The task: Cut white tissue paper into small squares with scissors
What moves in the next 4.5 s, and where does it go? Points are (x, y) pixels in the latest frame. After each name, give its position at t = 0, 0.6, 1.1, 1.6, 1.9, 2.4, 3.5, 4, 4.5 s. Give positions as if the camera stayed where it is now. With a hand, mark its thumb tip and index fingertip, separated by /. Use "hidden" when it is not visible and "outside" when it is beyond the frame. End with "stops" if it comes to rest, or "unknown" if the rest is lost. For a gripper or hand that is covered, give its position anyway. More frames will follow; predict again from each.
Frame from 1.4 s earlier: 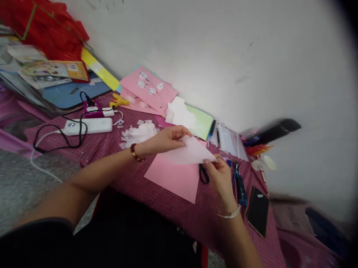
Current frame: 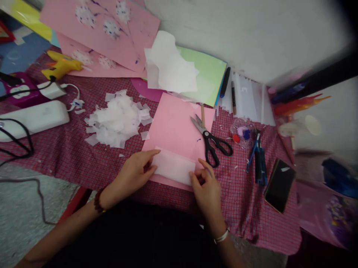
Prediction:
white tissue paper sheet: (174, 167) (173, 163) (173, 163) (169, 163) (167, 164) (169, 153) (163, 169) (164, 169) (114, 85)
left hand: (154, 164)/(159, 152) (153, 157)/(157, 148) (154, 157)/(160, 156) (157, 158)/(155, 162) (156, 160)/(156, 164) (151, 155)/(167, 148) (162, 157)/(161, 147) (166, 167)/(168, 152) (122, 89)/(120, 82)
right hand: (194, 172)/(192, 174) (191, 168)/(193, 160) (190, 168)/(192, 159) (180, 161)/(179, 154) (178, 164)/(177, 163) (176, 155)/(173, 151) (175, 148)/(166, 153) (171, 149)/(164, 155) (216, 156)/(212, 142)

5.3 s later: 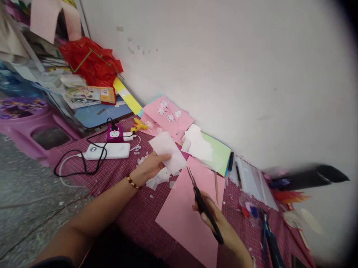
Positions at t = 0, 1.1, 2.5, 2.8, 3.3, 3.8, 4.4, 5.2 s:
black-handled scissors: (201, 201) (195, 206) (189, 191) (192, 190) (187, 185) stops
white tissue paper sheet: (168, 152) (171, 157) (162, 144) (167, 149) (168, 152) (168, 154) (165, 150) (168, 155)
left hand: (173, 156)/(172, 150) (173, 163)/(174, 154) (166, 151)/(167, 143) (171, 154)/(170, 147) (170, 158)/(170, 150) (170, 161)/(172, 153) (168, 157)/(168, 150) (168, 161)/(170, 154)
right hand: (200, 212)/(195, 192) (189, 211)/(188, 194) (191, 200)/(184, 187) (194, 197)/(185, 185) (186, 189)/(178, 182) (182, 189)/(177, 180) (185, 189)/(178, 181) (185, 186)/(178, 183)

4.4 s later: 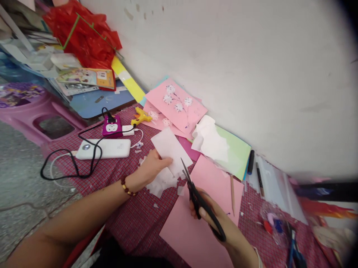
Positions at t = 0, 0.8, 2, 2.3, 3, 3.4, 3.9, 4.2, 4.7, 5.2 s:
black-handled scissors: (197, 198) (197, 198) (212, 201) (213, 199) (213, 199) (216, 200) (213, 201) (220, 210) (211, 205) (208, 201)
white tissue paper sheet: (172, 151) (175, 156) (172, 164) (179, 175) (189, 177) (176, 162) (174, 152) (173, 150) (174, 152) (177, 155)
left hand: (175, 161)/(176, 150) (176, 165)/(178, 154) (176, 165)/(179, 155) (179, 178)/(188, 170) (187, 185)/(192, 169) (177, 162)/(178, 160) (173, 153)/(173, 149) (172, 152)/(174, 147) (175, 154)/(176, 149) (177, 158)/(178, 160)
right hand: (199, 209)/(187, 191) (198, 205)/(187, 192) (220, 218)/(219, 202) (215, 200)/(206, 189) (188, 185)/(184, 179) (211, 199)/(206, 181) (221, 219)/(216, 200) (227, 221)/(215, 197) (225, 233)/(202, 193) (211, 216)/(195, 188)

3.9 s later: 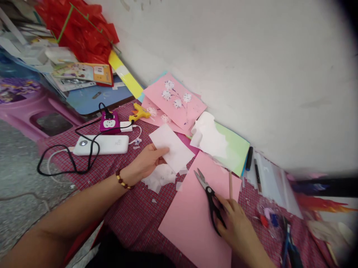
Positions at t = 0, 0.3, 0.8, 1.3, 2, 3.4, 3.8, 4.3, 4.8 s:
black-handled scissors: (211, 196) (217, 204) (209, 199) (205, 196) (200, 191) (195, 190) (190, 189) (190, 186) (190, 186)
white tissue paper sheet: (172, 148) (171, 146) (172, 147) (175, 151) (174, 151) (176, 161) (171, 162) (175, 168) (175, 168)
left hand: (171, 149)/(171, 145) (170, 147)/(172, 143) (173, 150)/(174, 145) (175, 154)/(176, 155) (174, 153)/(177, 150) (178, 159)/(178, 154) (172, 149)/(171, 144) (177, 156)/(176, 151) (177, 157)/(177, 152)
right hand: (219, 213)/(214, 196) (224, 215)/(213, 192) (221, 226)/(199, 189) (209, 210)/(193, 184) (199, 202)/(193, 184) (192, 197)/(188, 181) (193, 199)/(185, 182) (190, 195)/(182, 176) (184, 193)/(182, 177)

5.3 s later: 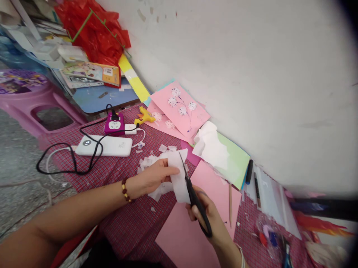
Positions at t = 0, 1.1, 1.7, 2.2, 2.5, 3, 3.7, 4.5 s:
black-handled scissors: (193, 195) (195, 185) (204, 186) (202, 206) (200, 210) (195, 203) (194, 202) (193, 198)
white tissue paper sheet: (178, 176) (180, 181) (174, 164) (169, 153) (170, 154) (172, 160) stops
left hand: (181, 172)/(182, 167) (182, 172)/(183, 168) (174, 157)/(174, 152) (168, 148)/(165, 145) (170, 150)/(167, 146) (172, 155)/(173, 150) (173, 156)/(174, 150) (175, 164)/(178, 156)
right hand: (192, 204)/(185, 186) (202, 197)/(188, 183) (209, 201)/(194, 184) (212, 223)/(193, 202) (204, 226)/(191, 200) (197, 217)/(187, 196) (197, 216)/(185, 194) (193, 211)/(185, 194)

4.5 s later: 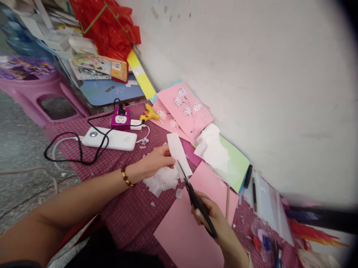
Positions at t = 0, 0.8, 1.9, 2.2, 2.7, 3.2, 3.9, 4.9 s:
black-handled scissors: (194, 197) (194, 196) (192, 196) (192, 196) (192, 197) (192, 194) (200, 197) (202, 236)
white tissue paper sheet: (178, 156) (180, 161) (180, 161) (179, 160) (179, 161) (178, 163) (169, 147) outside
left hand: (178, 162)/(181, 154) (183, 168)/(182, 160) (177, 158)/(176, 159) (177, 152)/(173, 160) (176, 159)/(174, 163) (180, 163)/(176, 168) (174, 151)/(172, 149) (197, 259)/outside
right hand: (193, 209)/(186, 192) (199, 207)/(186, 194) (188, 202)/(184, 190) (189, 202)/(184, 190) (193, 206)/(184, 189) (190, 202)/(183, 186) (207, 217)/(194, 195) outside/(211, 261)

